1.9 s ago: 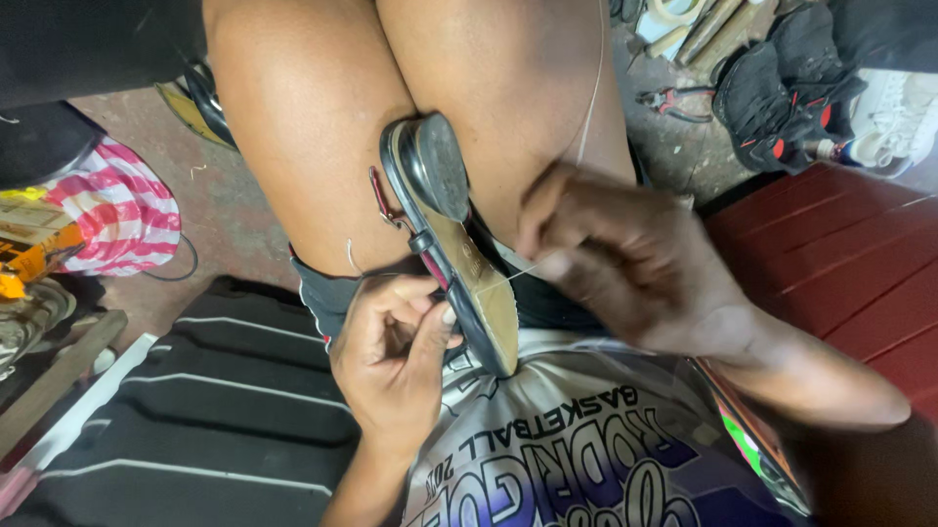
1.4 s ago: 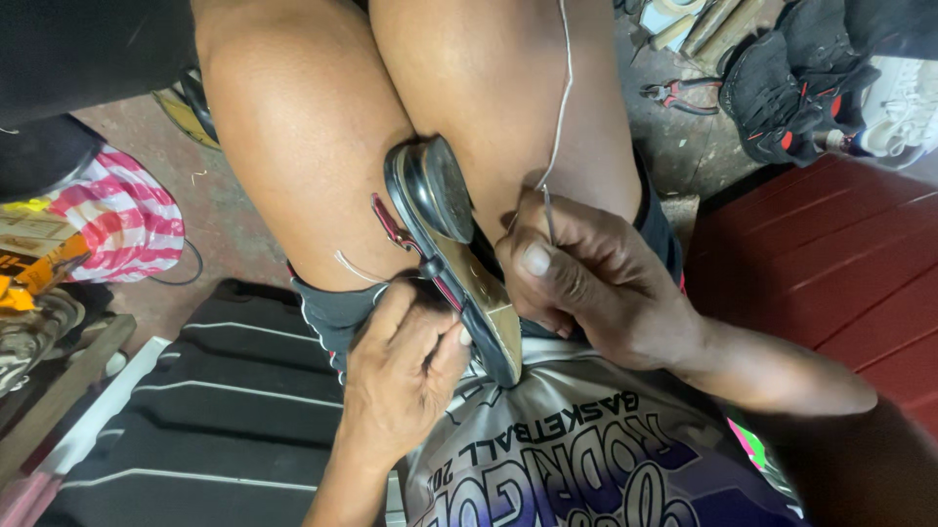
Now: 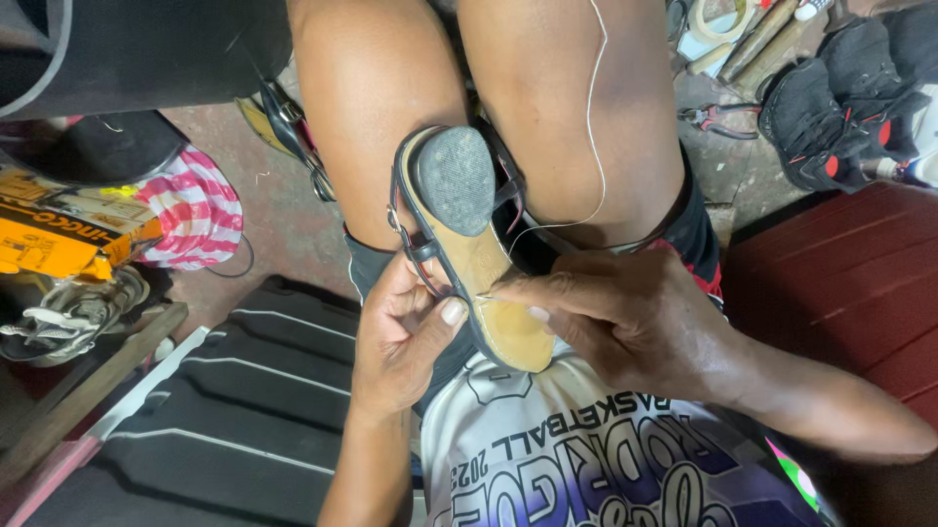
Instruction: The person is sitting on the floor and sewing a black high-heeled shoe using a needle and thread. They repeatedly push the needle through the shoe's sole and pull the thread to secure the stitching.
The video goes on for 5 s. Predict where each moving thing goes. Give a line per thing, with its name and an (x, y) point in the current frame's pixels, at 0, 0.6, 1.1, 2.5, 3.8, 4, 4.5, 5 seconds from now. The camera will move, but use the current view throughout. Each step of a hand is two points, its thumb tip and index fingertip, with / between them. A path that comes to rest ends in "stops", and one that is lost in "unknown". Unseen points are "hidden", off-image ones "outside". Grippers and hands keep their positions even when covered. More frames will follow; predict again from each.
black heeled shoe with buckle strap: (469, 246) (479, 241) (482, 239) (503, 234) (500, 237) (505, 237) (505, 230) (562, 218)
stitching awl needle: (490, 296) (500, 289) (520, 263) hidden (533, 261) hidden hidden hidden
white thread: (592, 132) (592, 132) (592, 132) (587, 117) (576, 93) (586, 95) (590, 93) (574, 100)
left hand: (459, 303)/(462, 265) (470, 303)/(473, 263) (488, 291)/(481, 264) (495, 308)/(490, 276) (438, 278)/(460, 273) (473, 281)/(486, 271) (489, 298)/(482, 257) (525, 268)/(526, 235)
right hand: (548, 312)/(503, 280) (572, 310)/(511, 269) (589, 274)/(536, 248) (541, 275)/(536, 263) (561, 264)/(558, 254) (566, 275)/(554, 261) (582, 288)/(556, 260) (628, 262)/(617, 235)

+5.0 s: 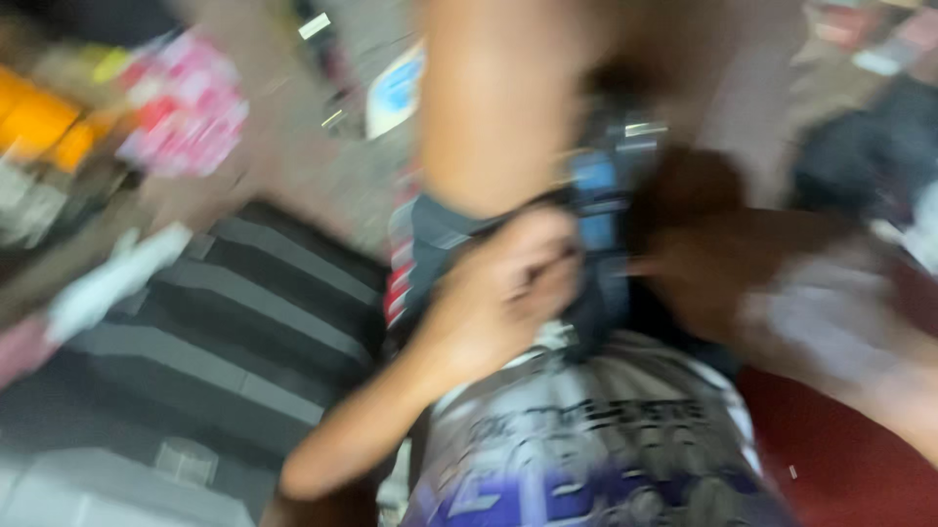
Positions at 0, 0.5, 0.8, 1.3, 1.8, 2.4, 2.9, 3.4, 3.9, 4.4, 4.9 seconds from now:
black heeled shoe with buckle strap: (604, 234) (580, 202) (504, 251) (498, 231) (528, 254) (535, 237) (549, 254) (538, 246) (523, 240) (527, 253) (521, 252)
stitching awl needle: hidden hidden (570, 274) (581, 288) (557, 288) (599, 278) (596, 282) (592, 287) (589, 290) (589, 288) (575, 284)
white thread: (631, 113) (614, 114) (604, 115) (594, 118) (628, 125) (551, 124) (676, 159) (683, 151) (676, 154) (659, 157) (663, 163)
left hand: (554, 281)/(564, 248) (563, 254)/(551, 203) (546, 324)/(460, 246) (558, 314)/(560, 290) (501, 308)/(490, 261) (570, 336)/(604, 230) (585, 335)/(584, 186) (553, 327)/(577, 230) (483, 307)/(446, 339) (452, 298)/(421, 252) (517, 299)/(509, 306)
right hand: (653, 284)/(645, 255) (600, 238)/(639, 224) (588, 277)/(651, 267) (578, 322)/(608, 280) (555, 288)/(566, 271) (608, 350)/(622, 343) (848, 130)/(855, 97) (606, 307)/(586, 249) (524, 328)/(548, 229) (532, 330)/(553, 230) (582, 379)/(624, 229)

